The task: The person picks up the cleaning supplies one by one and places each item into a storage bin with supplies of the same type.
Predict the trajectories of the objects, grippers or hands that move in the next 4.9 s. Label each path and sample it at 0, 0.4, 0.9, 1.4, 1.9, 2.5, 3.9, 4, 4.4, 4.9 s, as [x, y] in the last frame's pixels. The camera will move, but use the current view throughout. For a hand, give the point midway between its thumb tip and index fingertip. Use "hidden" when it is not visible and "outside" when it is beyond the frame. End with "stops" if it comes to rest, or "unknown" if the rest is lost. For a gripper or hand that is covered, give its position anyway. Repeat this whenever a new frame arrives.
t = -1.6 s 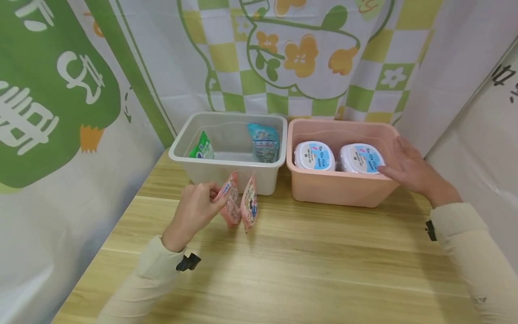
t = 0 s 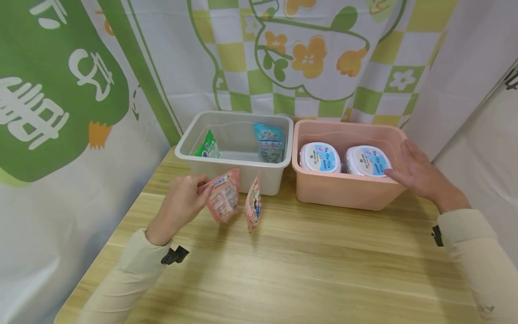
pink detergent pouch: [223, 196] [222, 192] [220, 186] [213, 178] [208, 165] [206, 148] [224, 122] [225, 123] [227, 129] [228, 134]
left hand: [207, 187] [203, 182] [202, 175] [195, 164] [187, 148] [184, 128] [206, 102] [206, 104] [209, 111] [211, 118]

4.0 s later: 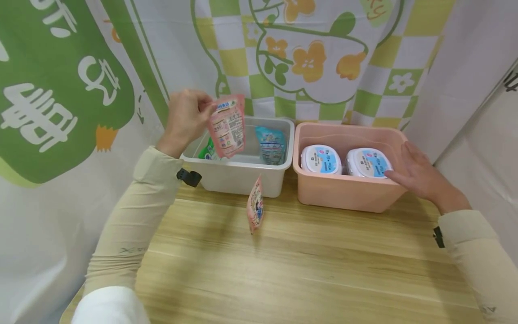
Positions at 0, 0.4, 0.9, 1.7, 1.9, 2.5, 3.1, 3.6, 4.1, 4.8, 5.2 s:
pink detergent pouch: [227, 126] [229, 131] [230, 137] [234, 142] [234, 144] [235, 146] [236, 148] [235, 151] [235, 152] stops
left hand: [209, 107] [211, 115] [213, 121] [219, 129] [220, 131] [222, 136] [223, 141] [222, 145] [222, 146] [219, 150] [211, 144]

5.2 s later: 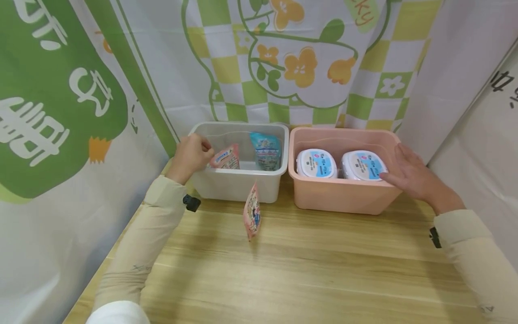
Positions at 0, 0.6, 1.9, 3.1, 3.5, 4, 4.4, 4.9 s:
pink detergent pouch: [252, 212] [252, 212] [253, 213] [252, 211] [250, 210] [246, 209] [244, 202] [238, 190]
left hand: [205, 151] [207, 161] [244, 201] [240, 207] [236, 202] [230, 197] [227, 189] [220, 177]

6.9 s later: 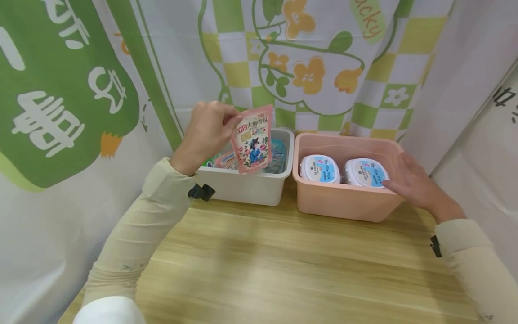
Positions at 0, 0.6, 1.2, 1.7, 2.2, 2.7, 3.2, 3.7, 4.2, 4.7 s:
pink detergent pouch: [253, 140] [257, 137] [255, 141] [254, 146] [256, 151] [258, 155] [259, 159] [261, 162] stops
left hand: [236, 121] [241, 119] [240, 124] [240, 129] [244, 134] [245, 143] [247, 152] [248, 159] [245, 163] [240, 163]

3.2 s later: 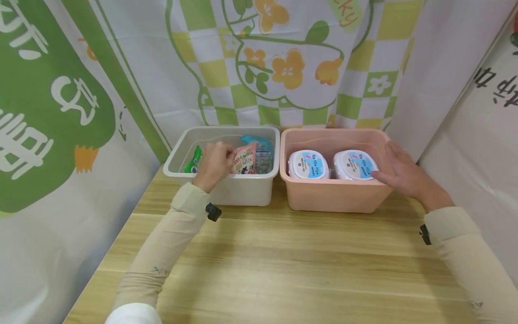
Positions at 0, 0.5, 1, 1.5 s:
left hand: [230, 154] [232, 161] [229, 165] [224, 166]

